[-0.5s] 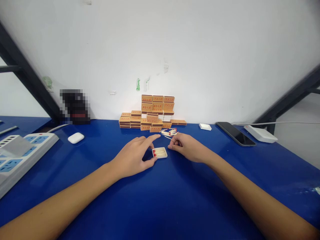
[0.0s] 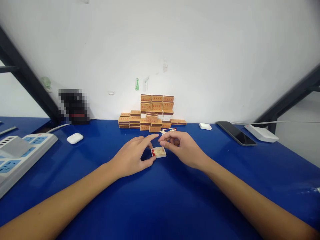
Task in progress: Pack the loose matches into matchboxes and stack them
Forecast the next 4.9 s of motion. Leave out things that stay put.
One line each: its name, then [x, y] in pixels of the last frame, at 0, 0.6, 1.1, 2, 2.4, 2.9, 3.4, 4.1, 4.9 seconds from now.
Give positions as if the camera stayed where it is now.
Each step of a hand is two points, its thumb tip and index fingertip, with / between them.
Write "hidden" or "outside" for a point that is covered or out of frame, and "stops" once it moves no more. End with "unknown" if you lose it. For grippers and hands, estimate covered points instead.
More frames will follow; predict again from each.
orange matchbox sleeve: [181, 122] [181, 122] [181, 122] [181, 122] [181, 122] [181, 122] [181, 122] [184, 120] [158, 139]
left hand: [154, 157]/[161, 136] [154, 156]/[161, 136] [154, 158]/[162, 137] [155, 158]/[162, 137] [153, 157]/[162, 136] [153, 157]/[160, 136] [153, 156]/[160, 136] [153, 155]/[158, 136] [153, 147]/[152, 138]
right hand: [161, 141]/[159, 143] [162, 149]/[162, 150] [168, 137]/[170, 137] [168, 137]/[164, 134] [165, 138]/[163, 140] [159, 145]/[162, 147] [163, 148]/[162, 151] [181, 120]/[188, 123] [165, 137]/[166, 144]

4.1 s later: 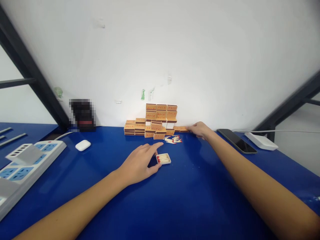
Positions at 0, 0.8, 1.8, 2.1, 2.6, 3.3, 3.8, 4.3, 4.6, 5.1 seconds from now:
white matchbox tray: [163, 159] [166, 159] [172, 149] [172, 148] [171, 148] hidden hidden hidden hidden hidden
orange matchbox sleeve: [188, 129] [166, 149] [159, 148] [160, 148] [161, 148] [165, 145] [161, 143] [129, 118] stops
left hand: [159, 163]/[164, 144] [160, 155]/[159, 146] [155, 152]/[155, 143] [155, 153]/[155, 142] [158, 152]/[158, 142] [161, 151]/[159, 140] [158, 148]/[157, 139] [128, 120]/[125, 117] [131, 120]/[128, 119] [152, 145]/[152, 136]
right hand: [184, 128]/[191, 131] [172, 146]/[172, 153] [174, 154]/[172, 145] [174, 153]/[173, 144] [171, 155]/[171, 146] [168, 158]/[167, 136] [168, 159]/[165, 137] [181, 145]/[173, 145] [182, 145]/[175, 146] [199, 137]/[196, 137]

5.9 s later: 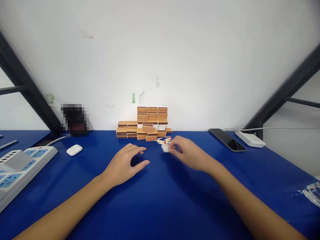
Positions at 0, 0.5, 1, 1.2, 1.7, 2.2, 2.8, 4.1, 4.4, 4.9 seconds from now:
white matchbox tray: [166, 147] [154, 161] [153, 162] [154, 162] [153, 161] [152, 163] [152, 163] [153, 162] [151, 161] [150, 160]
small bunch of red-tipped matches: hidden hidden hidden [167, 142] [166, 143] [153, 163] [153, 165] [154, 164] [152, 162] [150, 160]
left hand: [148, 162]/[148, 149] [157, 171]/[151, 155] [152, 168]/[151, 157] [151, 168]/[151, 157] [151, 169]/[151, 159] [150, 169]/[150, 162] [150, 169]/[150, 162] [150, 168]/[150, 161] stops
right hand: [171, 149]/[169, 151] [171, 145]/[167, 138] [169, 143]/[169, 141] [170, 144]/[172, 144] [168, 143]/[172, 145] [153, 162]/[154, 164] [153, 163]/[153, 165] [161, 156]/[162, 158] [160, 159]/[161, 160] [160, 157]/[161, 158]

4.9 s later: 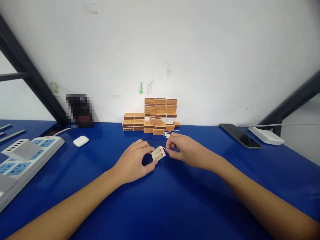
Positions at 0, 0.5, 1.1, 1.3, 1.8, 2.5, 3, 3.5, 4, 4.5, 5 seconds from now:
red-tipped wooden match: [192, 145] [192, 145] [192, 145] [192, 145] [191, 146] [169, 148] [159, 148] [160, 158] [160, 161] hidden hidden
right hand: [169, 150]/[170, 152] [165, 151]/[165, 153] [162, 154]/[161, 156] [162, 154]/[161, 158] [188, 143]/[191, 143] [167, 147]/[162, 142] [161, 148]/[163, 148] [162, 154]/[162, 157] [161, 158]/[159, 159] [161, 157]/[162, 159] [164, 155]/[164, 160]

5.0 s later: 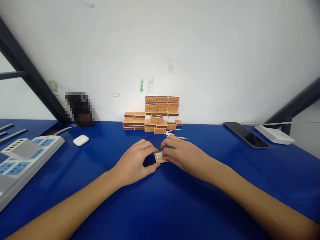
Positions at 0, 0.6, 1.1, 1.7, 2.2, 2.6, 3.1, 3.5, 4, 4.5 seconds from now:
right hand: [165, 155]/[165, 160] [164, 158]/[164, 161] [167, 155]/[164, 161] [183, 138]/[182, 137] [175, 139]/[176, 142] [162, 151]/[162, 155] [172, 137]/[174, 137] [172, 137]/[174, 138] [177, 138]/[180, 142] [165, 157]/[167, 162]

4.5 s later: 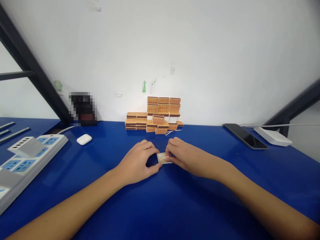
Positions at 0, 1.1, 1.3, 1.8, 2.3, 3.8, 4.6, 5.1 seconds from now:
right hand: [167, 156]/[169, 161] [170, 157]/[169, 160] [168, 156]/[168, 159] [165, 158]/[167, 161] [168, 157]/[170, 160] [180, 130]/[180, 132] [174, 145]/[176, 144] [174, 144]/[177, 147]

